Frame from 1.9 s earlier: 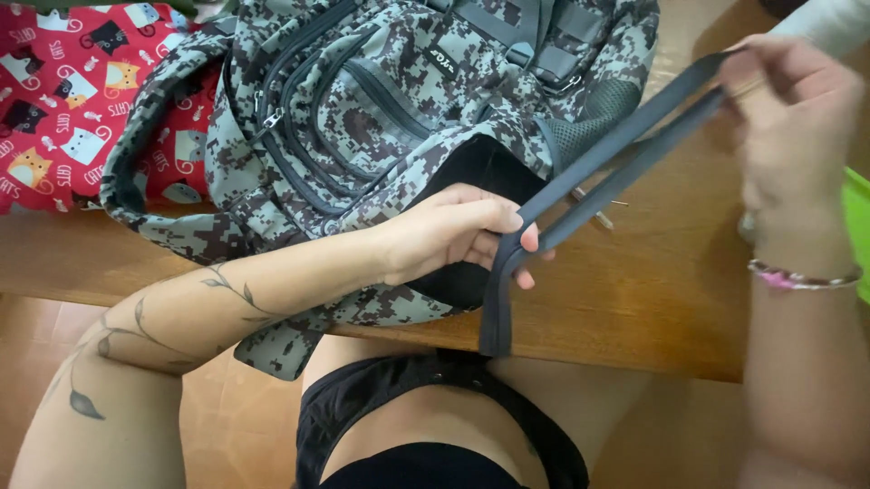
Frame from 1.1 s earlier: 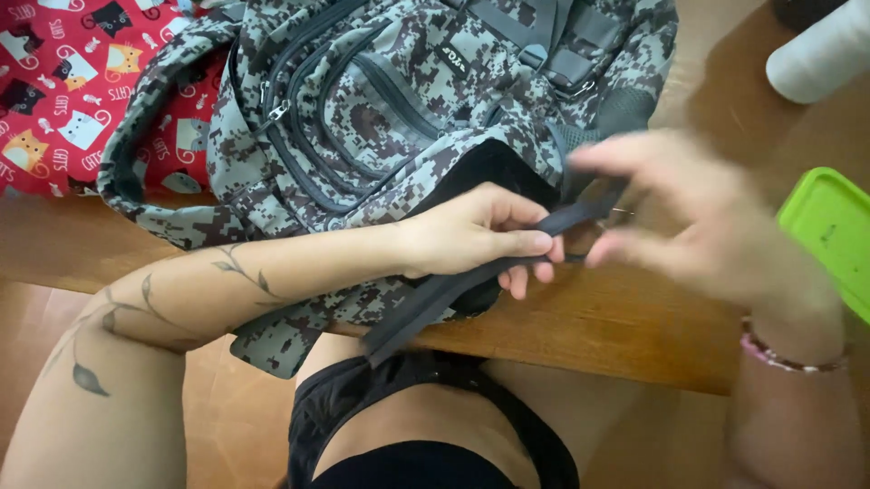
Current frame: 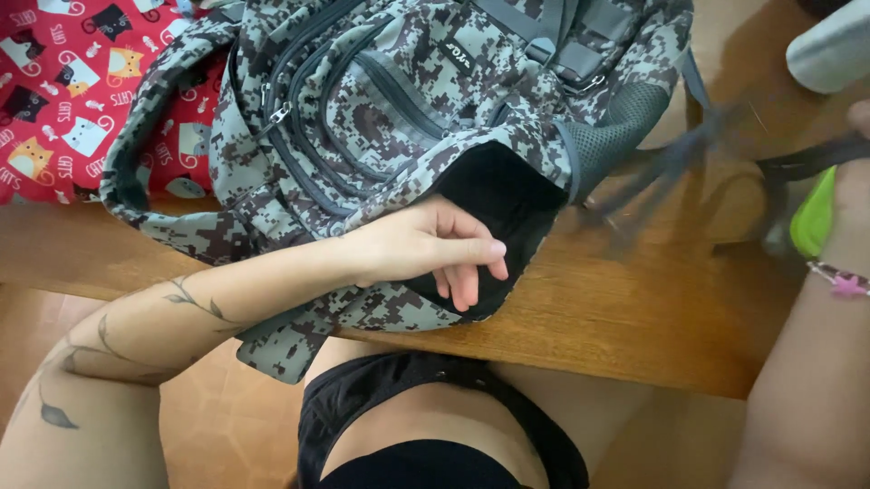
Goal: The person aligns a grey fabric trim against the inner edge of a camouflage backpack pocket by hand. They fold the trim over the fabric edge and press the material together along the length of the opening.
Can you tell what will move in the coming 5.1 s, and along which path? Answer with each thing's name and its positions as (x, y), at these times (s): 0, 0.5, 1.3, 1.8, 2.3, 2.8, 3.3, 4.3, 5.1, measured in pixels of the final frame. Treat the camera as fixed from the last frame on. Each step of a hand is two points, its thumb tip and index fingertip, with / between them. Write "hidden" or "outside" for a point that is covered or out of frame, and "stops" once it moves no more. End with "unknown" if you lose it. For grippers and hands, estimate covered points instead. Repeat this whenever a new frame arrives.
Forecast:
grey fabric trim strip: hidden hidden (593, 241) (629, 187) (591, 174) (624, 259) (593, 224) (631, 201) (601, 184)
left hand: (500, 246)/(506, 276) (523, 292)/(527, 268) (568, 284)/(555, 165) (447, 267)/(441, 267) (422, 296)/(383, 231) (446, 210)/(455, 146) (343, 220)/(371, 177) (382, 204)/(398, 197) (555, 219)/(573, 194)

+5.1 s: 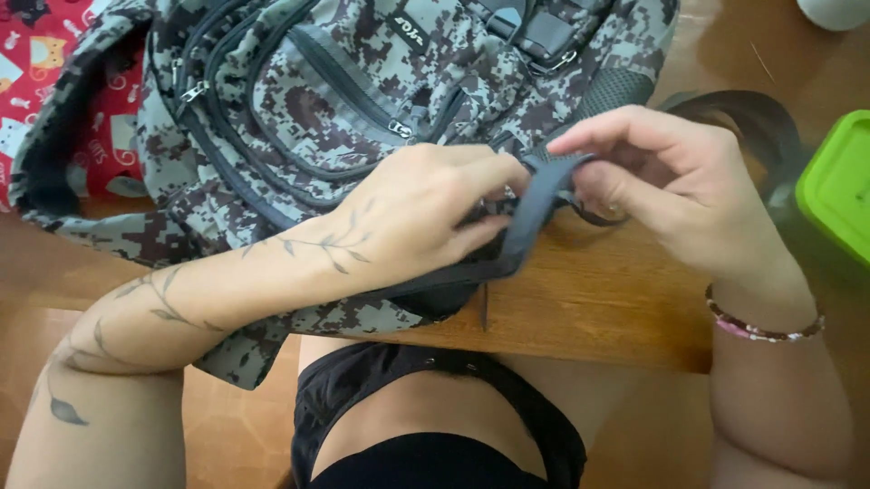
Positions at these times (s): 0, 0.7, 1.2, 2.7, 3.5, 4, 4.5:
grey fabric trim strip: (551, 179) (537, 179) (534, 181) (522, 174) (508, 166) (510, 170) (507, 178)
grey camouflage backpack: (367, 115) (358, 118) (358, 119) (355, 119) (349, 107) (358, 117) (361, 119)
left hand: (499, 221)/(518, 192) (488, 194)/(514, 185) (508, 201)/(512, 164) (500, 181)/(499, 179) (471, 170)/(466, 170) (429, 147)/(450, 181) (455, 167)/(449, 188)
right hand: (577, 173)/(557, 153) (554, 164)/(577, 136) (548, 163)/(551, 164) (562, 168)/(556, 158) (562, 156)/(550, 168) (557, 160)/(553, 168) (537, 186)/(549, 175)

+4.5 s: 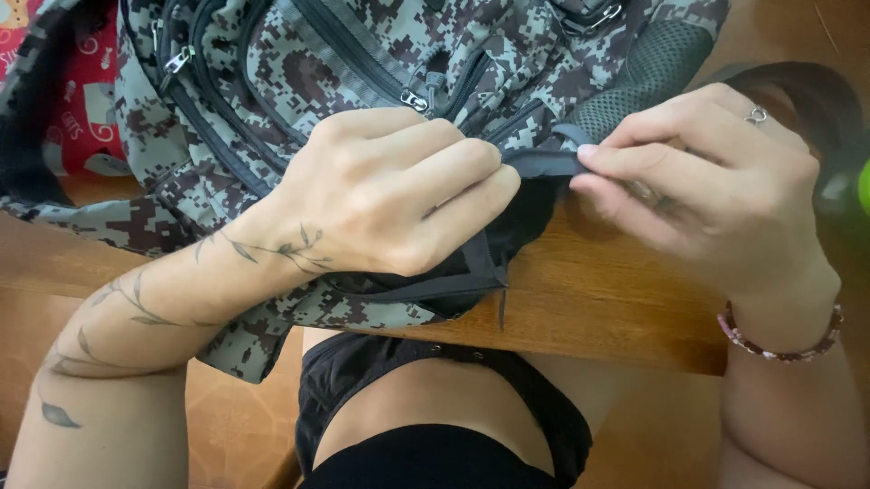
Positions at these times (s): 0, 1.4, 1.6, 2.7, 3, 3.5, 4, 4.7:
grey fabric trim strip: (546, 163) (538, 166) (536, 168) (546, 179) (545, 178) (549, 189) stops
left hand: (492, 152)/(480, 176) (502, 195)/(473, 168) (519, 187)/(464, 168) (521, 184)/(511, 181) (513, 186)/(525, 172) (512, 192)/(521, 191) (507, 185)/(520, 188) (513, 191)/(520, 195)
right hand: (577, 170)/(591, 158) (564, 181)/(565, 142) (561, 182)/(566, 147) (567, 179)/(567, 161) (574, 182)/(566, 160) (583, 192)/(569, 168) stops

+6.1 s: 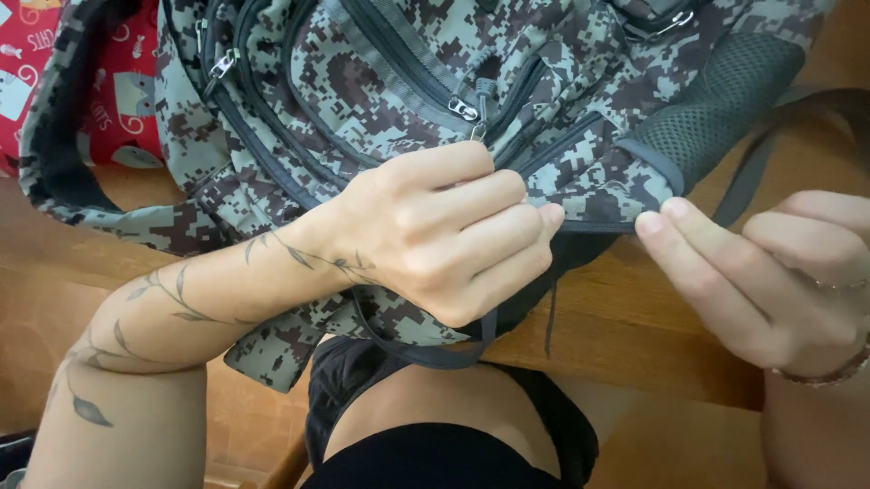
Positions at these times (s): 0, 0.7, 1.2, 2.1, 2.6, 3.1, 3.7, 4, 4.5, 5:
grey fabric trim strip: (598, 227) (598, 187) (600, 176) (628, 159) (648, 135) (672, 155) (679, 185) (659, 184) (668, 171) (673, 170)
grey camouflage backpack: (415, 106) (413, 84) (414, 86) (412, 93) (423, 87) (434, 86) (425, 96) (438, 82) (438, 77) (440, 75)
left hand: (569, 209)/(483, 258) (549, 189)/(543, 195) (540, 180)/(555, 187) (567, 188)/(580, 167) (560, 228)/(566, 167) (569, 226)/(598, 177) (616, 219)/(654, 176) (626, 198)/(650, 170) (629, 164)/(636, 168) (634, 165)/(631, 161)
right hand: (666, 221)/(646, 215) (649, 188)/(650, 159) (654, 189)/(672, 154) (649, 186)/(677, 163) outside (721, 201)/(762, 158) (712, 224)/(717, 186) (683, 222)/(690, 188) (696, 191)/(697, 198) (696, 198)/(704, 202)

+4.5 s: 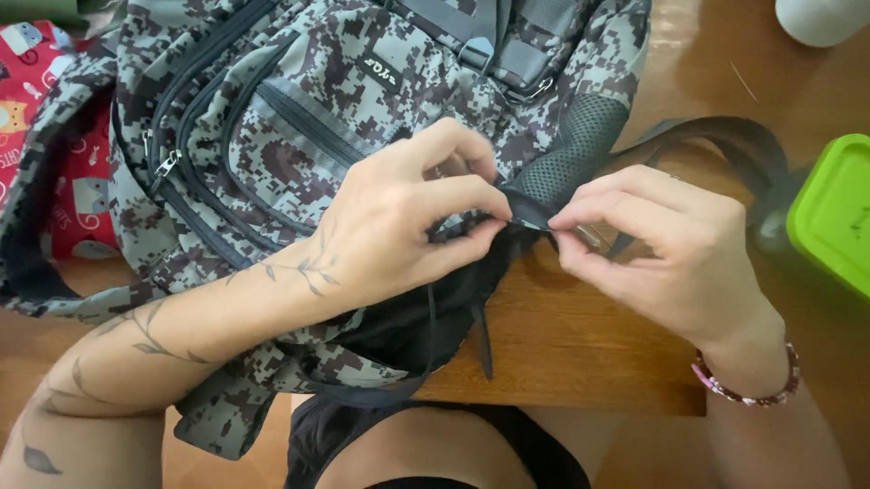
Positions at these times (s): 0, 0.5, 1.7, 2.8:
grey fabric trim strip: (530, 212) (533, 211) (543, 223) (543, 224)
left hand: (495, 211)/(499, 213) (497, 212)/(496, 208) (506, 212)/(510, 218) (500, 246)/(514, 218)
right hand: (562, 223)/(560, 230) (562, 229)/(566, 232) (560, 240)/(576, 223) (672, 178)/(695, 178)

